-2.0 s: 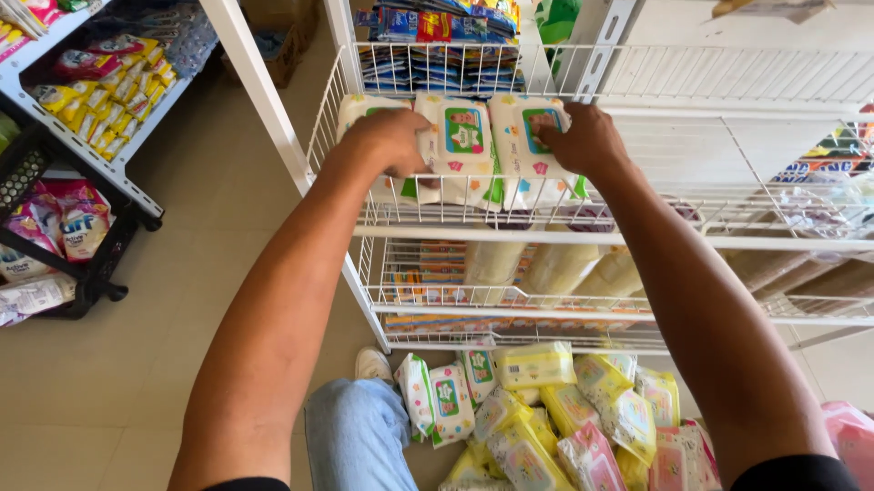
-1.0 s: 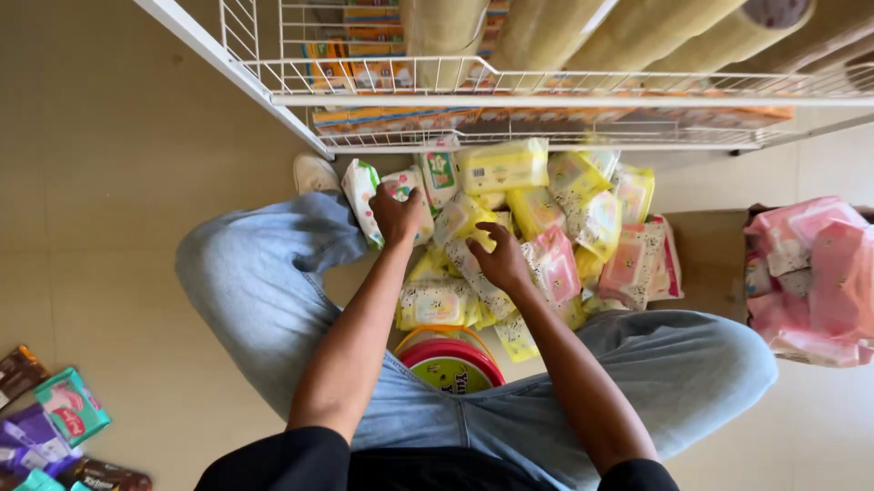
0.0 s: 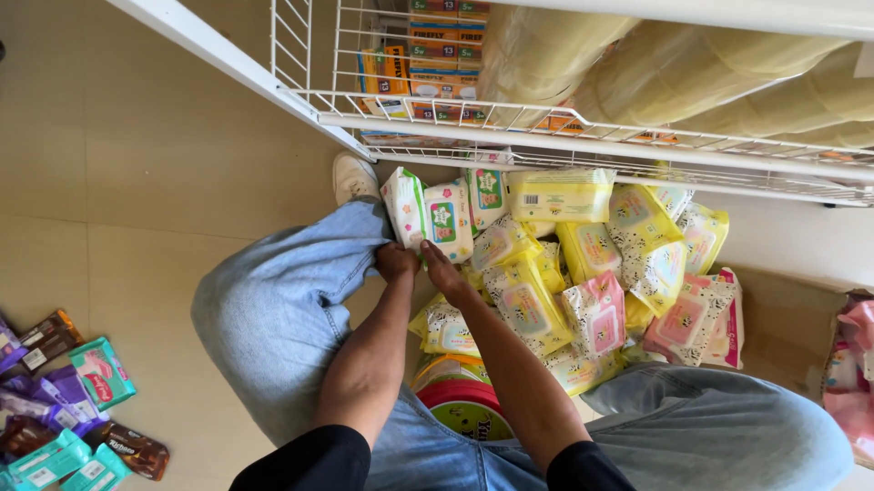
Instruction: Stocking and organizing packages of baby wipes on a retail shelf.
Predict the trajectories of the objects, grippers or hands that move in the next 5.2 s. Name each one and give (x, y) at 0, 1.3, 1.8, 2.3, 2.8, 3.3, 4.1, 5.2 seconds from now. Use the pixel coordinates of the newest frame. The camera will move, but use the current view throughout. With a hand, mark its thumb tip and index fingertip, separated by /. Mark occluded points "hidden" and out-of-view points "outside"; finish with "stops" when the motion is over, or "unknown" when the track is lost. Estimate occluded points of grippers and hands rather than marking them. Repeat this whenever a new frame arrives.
white and green baby wipes pack: (404, 209) (640, 460) hidden hidden hidden hidden outside outside
left hand: (411, 252)/(407, 251) (522, 327)/(535, 258) (651, 220)/(646, 219) (873, 207)/(862, 156) outside outside outside outside
right hand: (425, 242)/(423, 239) (587, 312)/(579, 263) (700, 340)/(718, 251) (818, 395)/(773, 265) (853, 370)/outside outside outside outside

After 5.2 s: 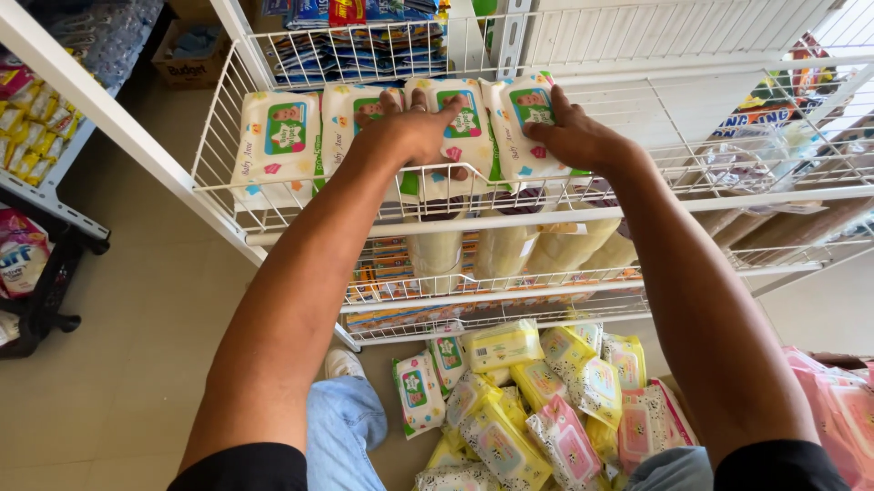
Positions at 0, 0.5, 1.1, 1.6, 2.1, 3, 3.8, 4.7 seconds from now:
white and green baby wipes pack: (418, 393) (418, 393) (418, 393) (418, 393) (418, 393) (410, 378) (426, 397) (469, 447)
left hand: (468, 184)/(463, 96) (467, 137)/(441, 103) (465, 347)/(452, 308) (452, 425)/(433, 396) (443, 466)/(430, 436) (417, 397)/(411, 405) (426, 402)/(421, 398) (435, 409)/(389, 295)
right hand: (527, 129)/(553, 87) (557, 148)/(570, 128) (528, 328)/(553, 286) (507, 422)/(522, 404) (472, 451)/(470, 436) (426, 420)/(440, 394) (437, 415)/(451, 405) (522, 465)/(508, 360)

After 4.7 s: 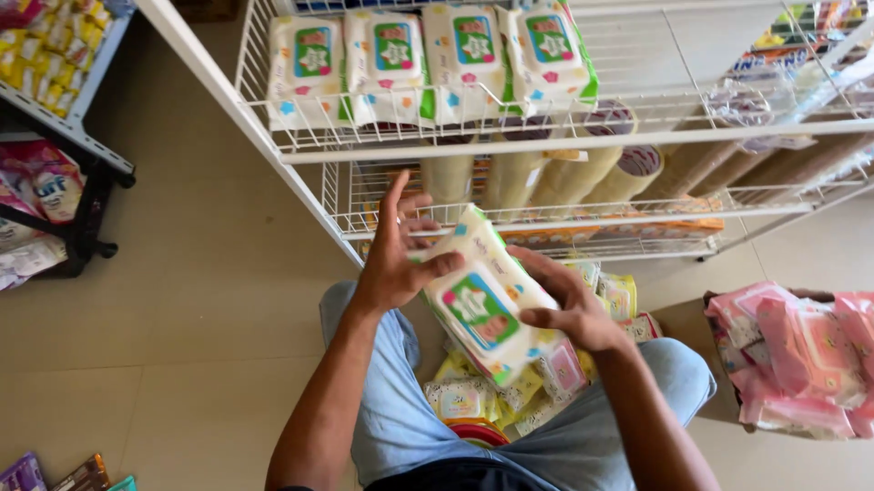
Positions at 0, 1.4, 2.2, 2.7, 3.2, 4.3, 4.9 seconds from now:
white and green baby wipes pack: (485, 297) (332, 13) (313, 32) (308, 52) hidden hidden hidden
green tub with red lid: (475, 435) (475, 435) (475, 435) (475, 435) (475, 435) (481, 453) (504, 412)
left hand: (459, 267)/(421, 185) (326, 19)/(315, 46) (351, 29)/outside (347, 42)/(335, 5) (376, 145)/(364, 115) (442, 481)/(449, 475) (482, 309)/(475, 312)
right hand: (526, 314)/(519, 245) outside/(379, 22) (363, 37)/(379, 69) (368, 58)/(370, 50) (497, 188)/(498, 167) outside/(465, 480) (499, 305)/(504, 299)

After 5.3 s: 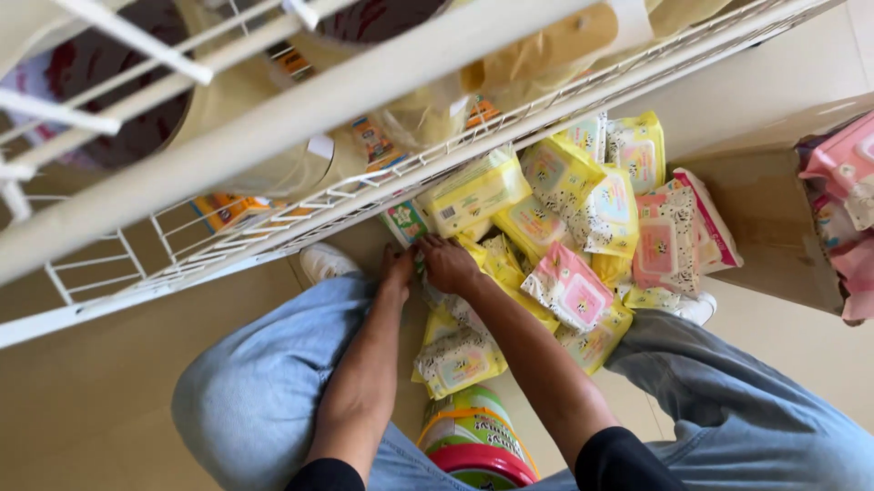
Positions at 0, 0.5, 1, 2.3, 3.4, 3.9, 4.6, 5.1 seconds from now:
white and green baby wipes pack: (406, 222) (397, 229) (412, 246) (498, 320) hidden hidden hidden hidden
left hand: (419, 243)/(393, 242) (411, 238)/(417, 236) (415, 247)/(421, 246) (390, 373)/(386, 234) unknown
right hand: (430, 268)/(419, 240) (428, 282)/(419, 232) (429, 300)/(426, 251) (578, 286)/(560, 230) unknown

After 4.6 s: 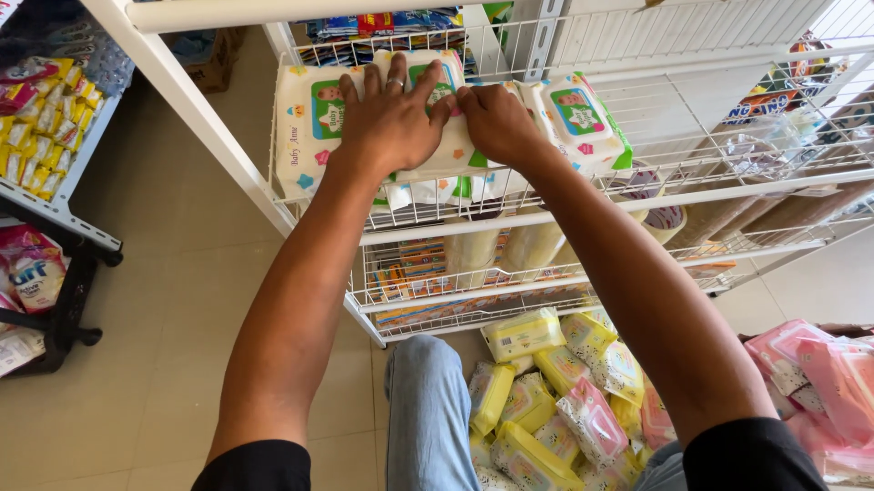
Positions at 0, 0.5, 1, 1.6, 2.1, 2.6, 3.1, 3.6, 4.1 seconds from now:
white and green baby wipes pack: (579, 125) (565, 133) (565, 135) (555, 138) (559, 88) (500, 104) (488, 127) (494, 112) (475, 68)
white and green baby wipes pack: (426, 112) (426, 118) (413, 99) stops
left hand: (450, 104)/(434, 62) (440, 106)/(426, 69) (556, 113)/(544, 91) (524, 139)/(518, 106) (547, 78)/(551, 43) (478, 107)/(468, 90) (525, 59)/(507, 13) (531, 73)/(510, 38) unknown
right hand: (460, 93)/(462, 114) (561, 101)/(585, 95) (577, 122)/(581, 140) (566, 127)/(566, 149) (588, 85)/(575, 94) (520, 100)/(527, 86) (528, 101)/(517, 87) (533, 164)/(559, 118) (593, 408)/(609, 385)

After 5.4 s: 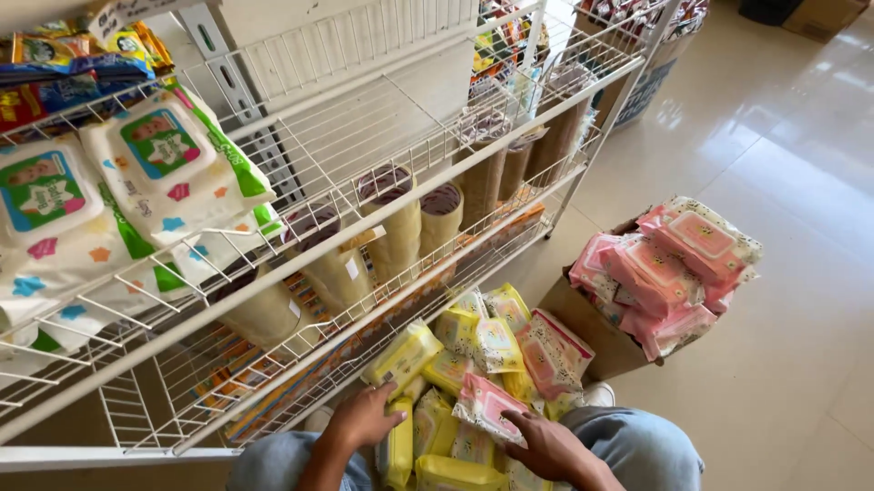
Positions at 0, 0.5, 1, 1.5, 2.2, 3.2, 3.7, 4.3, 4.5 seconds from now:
pink baby wipes pack: (492, 408) (492, 411) (488, 408) (486, 406) (482, 407) (482, 407) (481, 410) (458, 391) (464, 416)
left hand: (404, 414)/(390, 382) (404, 415)/(391, 386) (406, 411)/(394, 382) (404, 415)/(390, 384) (408, 417)/(394, 390) (464, 414)/(450, 404) (466, 420)/(452, 408) (416, 380)/(415, 387) (420, 407)/(413, 413)

